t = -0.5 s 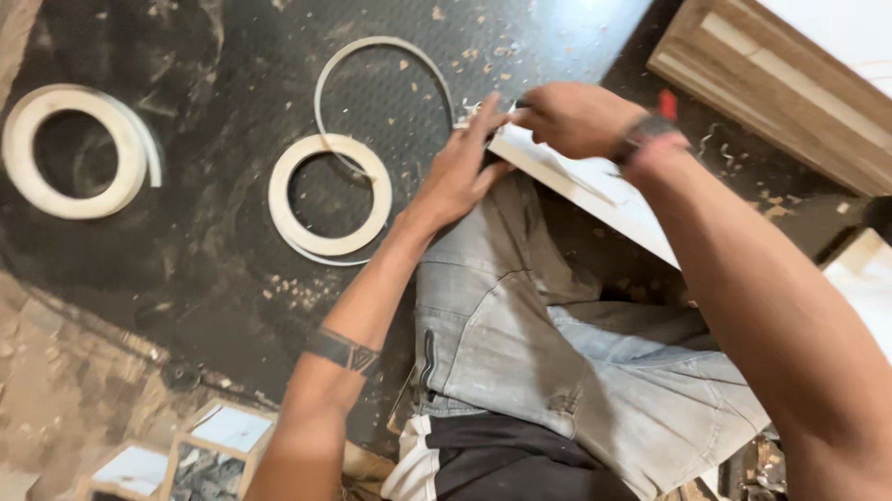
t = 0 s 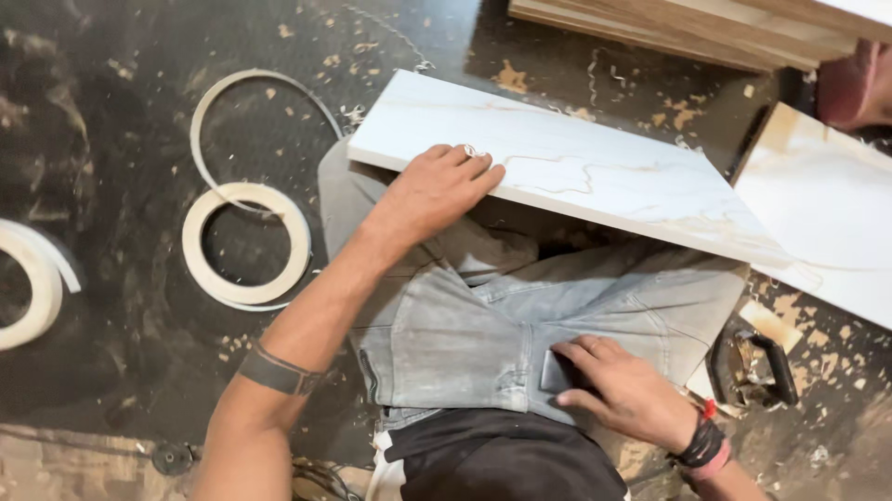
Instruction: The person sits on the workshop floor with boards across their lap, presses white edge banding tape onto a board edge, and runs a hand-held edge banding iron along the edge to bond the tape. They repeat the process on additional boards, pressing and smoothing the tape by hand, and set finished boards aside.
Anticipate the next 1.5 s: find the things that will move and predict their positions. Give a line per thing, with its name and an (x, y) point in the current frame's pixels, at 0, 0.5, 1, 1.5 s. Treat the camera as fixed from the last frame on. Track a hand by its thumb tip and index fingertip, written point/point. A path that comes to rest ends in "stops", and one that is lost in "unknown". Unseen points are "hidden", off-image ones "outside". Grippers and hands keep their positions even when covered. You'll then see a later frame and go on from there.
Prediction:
white marble-patterned board: (557, 164) (585, 175) (609, 213) (767, 194)
left hand: (469, 186)/(490, 167) (485, 216)/(511, 193) (425, 186)/(406, 153) (705, 209)/(687, 153)
right hand: (568, 383)/(565, 338) (609, 219)/(590, 204) (651, 318)/(635, 281) (732, 287)/(721, 266)

